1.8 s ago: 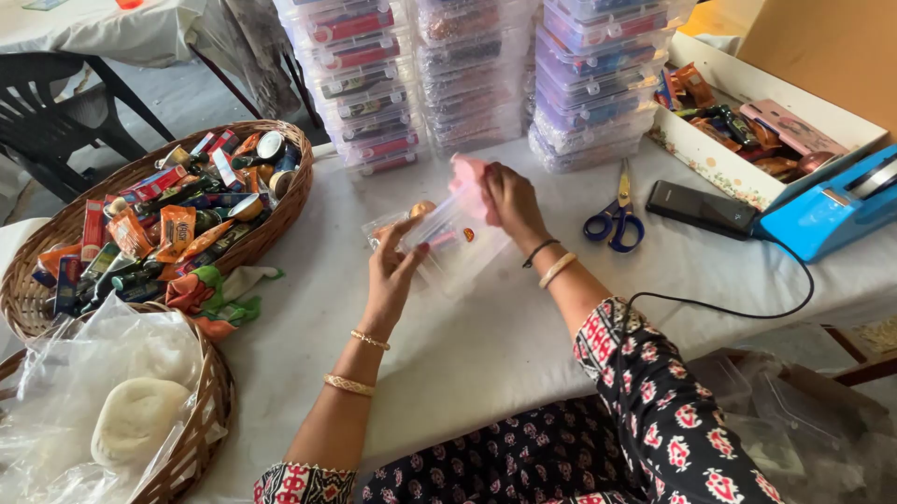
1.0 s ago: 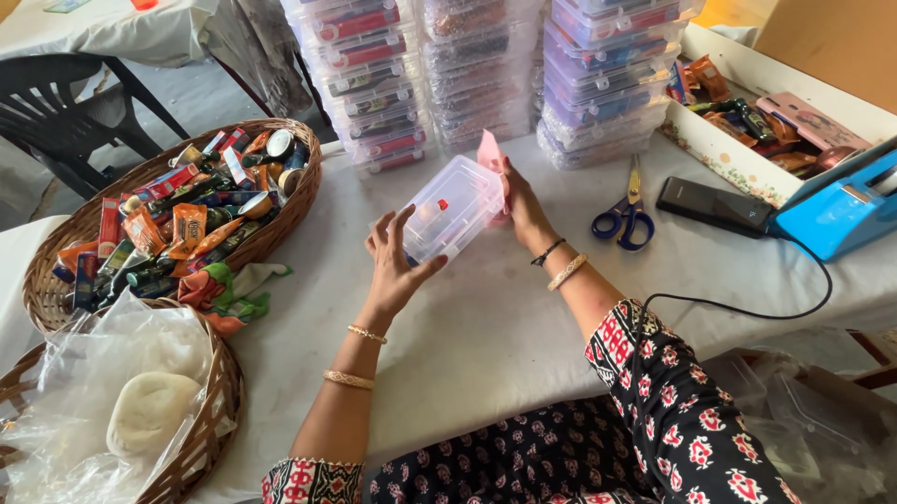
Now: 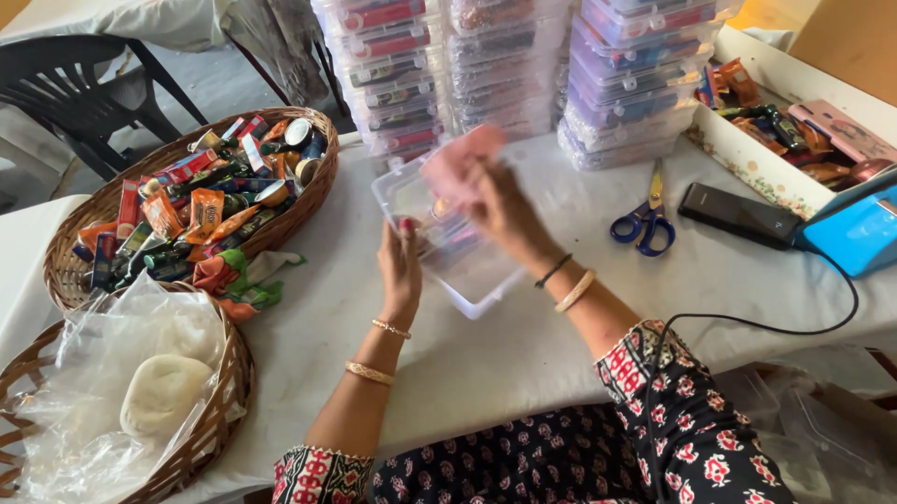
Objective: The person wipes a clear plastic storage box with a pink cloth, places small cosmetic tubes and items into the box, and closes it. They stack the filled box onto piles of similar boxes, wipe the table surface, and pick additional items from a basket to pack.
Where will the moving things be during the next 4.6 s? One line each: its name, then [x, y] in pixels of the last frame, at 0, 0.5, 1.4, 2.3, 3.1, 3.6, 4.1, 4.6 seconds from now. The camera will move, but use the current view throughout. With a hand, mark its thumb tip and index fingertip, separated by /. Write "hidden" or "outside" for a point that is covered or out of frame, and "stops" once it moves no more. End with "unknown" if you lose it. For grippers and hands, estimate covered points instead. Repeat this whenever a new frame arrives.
clear plastic hinged box: [448, 235] [415, 192] [361, 186] [500, 144] [505, 150] [501, 152] [459, 196] [439, 196]
pink cloth: [460, 162] [478, 168] [540, 152] [543, 157] [546, 165] [538, 169] [555, 168] [555, 168]
clear bag of small toiletries: [448, 235] [448, 235] [448, 235] [448, 235] [444, 233] [415, 241] [425, 213] [455, 222]
left hand: [403, 223]/[408, 228] [383, 216]/[391, 213] [303, 221]/[322, 212] [463, 257]/[434, 203] [451, 190]/[443, 195] [404, 197]/[406, 198] [416, 153]/[418, 155] [463, 176]/[456, 175]
right hand: [471, 203]/[471, 173] [484, 186]/[475, 172] [549, 152]/[553, 134] [558, 156]/[554, 140] [567, 157]/[562, 142] [556, 161]/[554, 145] [503, 178]/[500, 186] [497, 172]/[494, 186]

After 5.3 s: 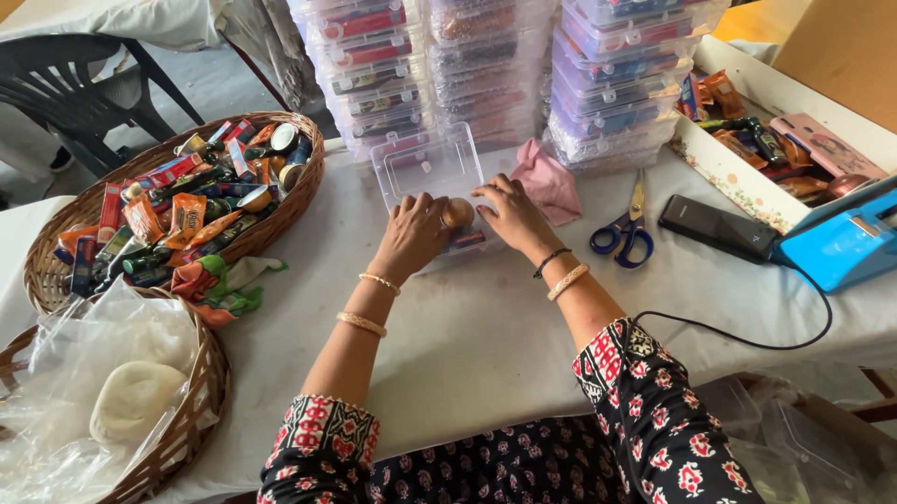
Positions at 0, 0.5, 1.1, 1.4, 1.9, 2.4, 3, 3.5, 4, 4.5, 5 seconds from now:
left hand: [447, 232]/[447, 199] [449, 232]/[439, 214] [450, 233]/[451, 204] [471, 238]/[472, 206] [480, 245]/[470, 200] [472, 248]/[456, 211] [454, 254]/[441, 219] [451, 255]/[446, 219] [444, 260]/[436, 227] [409, 204]/[392, 182] [416, 202]/[385, 177]
right hand: [479, 211]/[473, 193] [487, 205]/[492, 190] [480, 211]/[471, 195] [486, 216]/[483, 208] [486, 228]/[478, 194] [492, 232]/[485, 208] [494, 238]/[485, 203] [503, 231]/[482, 198] [500, 238]/[488, 206] [499, 224]/[496, 214] [471, 221]/[463, 197]

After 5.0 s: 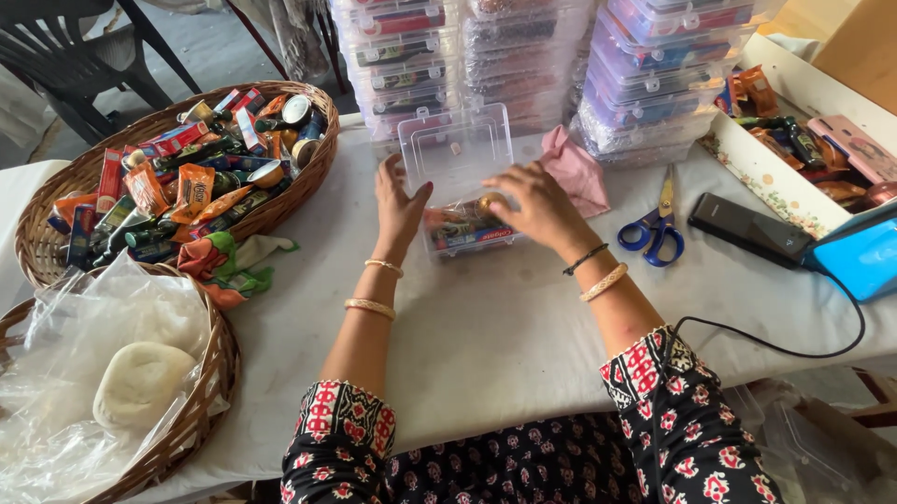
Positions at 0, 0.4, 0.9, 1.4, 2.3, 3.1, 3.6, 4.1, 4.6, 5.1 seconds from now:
clear plastic hinged box: [462, 182] [461, 180] [461, 181] [461, 182] [461, 181] [466, 182] [466, 190] [476, 220] stops
clear bag of small toiletries: [468, 224] [485, 217] [487, 218] [487, 218] [488, 219] [479, 222] [469, 226] [474, 224] stops
left hand: [432, 185]/[401, 157] [488, 219]/[488, 193] [489, 230]/[496, 192] [498, 235]/[498, 191] [499, 232]/[497, 189] [458, 188]/[450, 168] [399, 164]/[403, 150] [445, 203]/[443, 205] [462, 256]/[458, 217] [460, 225]/[446, 183]
right hand: [491, 208]/[484, 183] [500, 227]/[496, 187] [508, 225]/[508, 192] [513, 225]/[507, 192] [517, 223]/[503, 186] [512, 225]/[509, 199] [516, 227]/[505, 193] [541, 203]/[526, 196] [517, 214]/[519, 185] [514, 242]/[503, 190]

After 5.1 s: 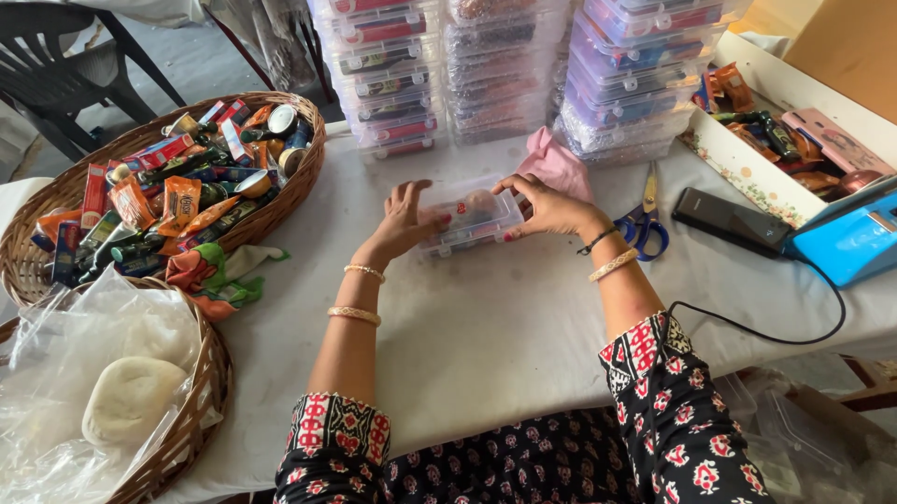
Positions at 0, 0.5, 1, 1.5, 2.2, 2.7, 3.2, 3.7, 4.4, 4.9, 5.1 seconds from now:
clear plastic hinged box: [469, 218] [467, 208] [474, 206] [485, 204] [456, 199] [457, 201] [456, 201] [458, 201] [463, 197] [461, 189] [463, 183]
pink cloth: [555, 164] [555, 164] [544, 171] [430, 178] [516, 162] stops
clear bag of small toiletries: [467, 224] [465, 215] [469, 212] [464, 208] [457, 203] [456, 206] [455, 205] [456, 205] [463, 201] [460, 195] [463, 189]
left hand: [452, 228]/[437, 187] [439, 205]/[425, 177] [438, 196]/[423, 181] [416, 196]/[422, 192] [402, 185]/[410, 183] [405, 189]/[406, 181] [413, 190]/[405, 180] [414, 189]/[404, 177] [418, 192]/[404, 175] [423, 193]/[407, 171] [422, 191]/[395, 175]
right hand: [506, 243]/[494, 192] [505, 236]/[492, 184] [548, 176]/[543, 166] [437, 226]/[433, 193] [496, 203]/[494, 163] [492, 230]/[481, 180] [492, 230]/[480, 180] [491, 229]/[481, 180] [495, 217]/[488, 175] [493, 204]/[495, 167] [496, 198]/[501, 162]

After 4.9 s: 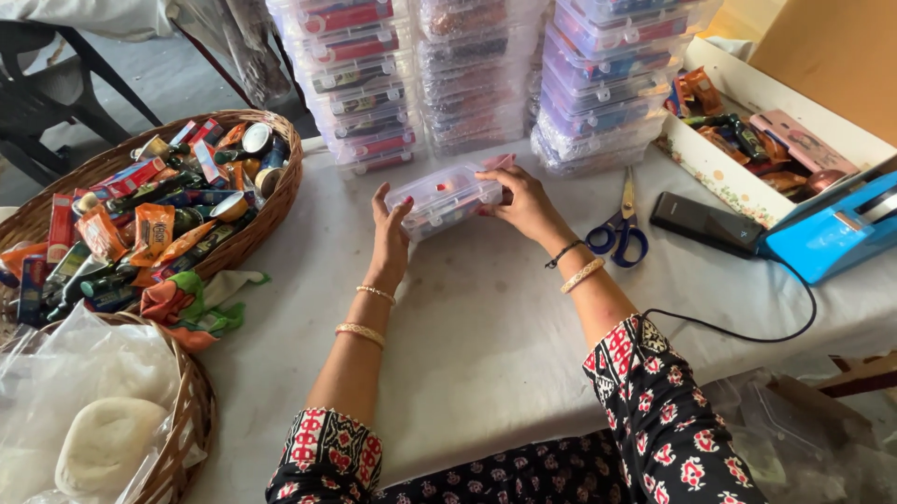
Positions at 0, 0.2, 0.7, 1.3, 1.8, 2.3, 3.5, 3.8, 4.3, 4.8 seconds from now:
clear plastic hinged box: [444, 199] [447, 193] [453, 193] [440, 176] [493, 167] [492, 157] stops
pink cloth: [500, 168] [501, 172] [530, 161] [480, 245] [460, 283] [466, 282] [454, 273] [448, 276] [459, 268] [456, 271]
clear bag of small toiletries: [444, 204] [447, 199] [451, 197] [438, 180] [489, 170] [490, 162] stops
left hand: [407, 203]/[391, 182] [406, 202]/[378, 186] [418, 211]/[387, 189] [402, 206]/[381, 183] [461, 184]/[441, 169] [447, 146]/[436, 122] [341, 16]/outside [413, 207]/[405, 162] [382, 280]/[374, 244] [227, 205]/[215, 187]
right hand: [478, 212]/[477, 175] [480, 205]/[482, 170] [490, 208]/[492, 169] [487, 256]/[475, 248] [473, 293]/[465, 287] [476, 298]/[468, 288] [463, 292]/[460, 281] [461, 292]/[461, 280] [470, 278]/[466, 274] [466, 279]/[461, 277]

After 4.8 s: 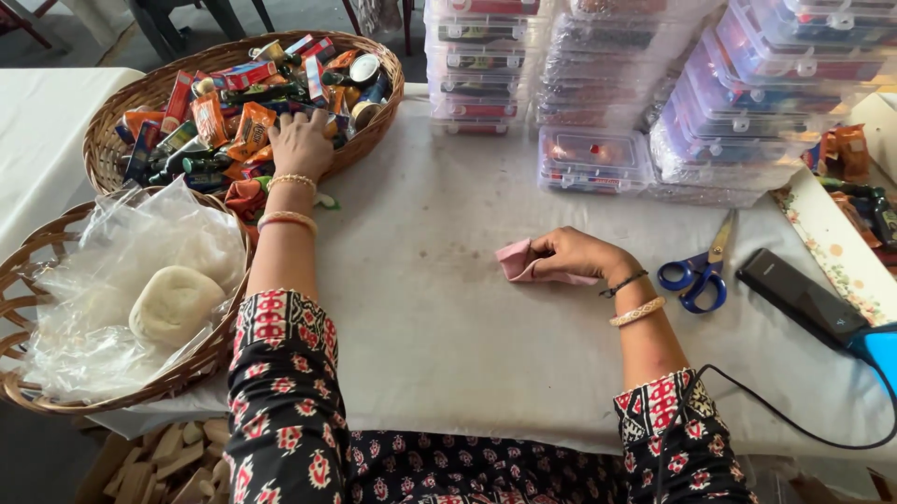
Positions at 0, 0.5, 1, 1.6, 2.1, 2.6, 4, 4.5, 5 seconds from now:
pink cloth: [523, 262] [521, 262] [569, 203] [515, 178] [545, 208] [555, 207] [544, 223] [556, 199] [565, 223]
orange soap packet: [266, 151] [257, 161] [439, 166] [530, 253] [531, 204] [529, 216] [485, 212] stops
small dark cosmetic bottle: hidden hidden hidden hidden hidden hidden hidden [344, 130] [550, 239]
left hand: [328, 130]/[322, 110] [317, 148]/[296, 134] [439, 148]/[443, 126] [543, 202]/[543, 196] [546, 205]/[530, 166] [523, 196]/[531, 192] [320, 155]/[312, 152] [357, 121]/[353, 130] [546, 230]/[550, 236]
right hand: [531, 274]/[525, 269] [533, 275]/[527, 269] [568, 195]/[562, 191] [547, 207]/[520, 196] [554, 195]/[530, 203] [542, 197]/[543, 201] [542, 213]/[566, 216] [581, 179]/[571, 191] [562, 195]/[562, 215]

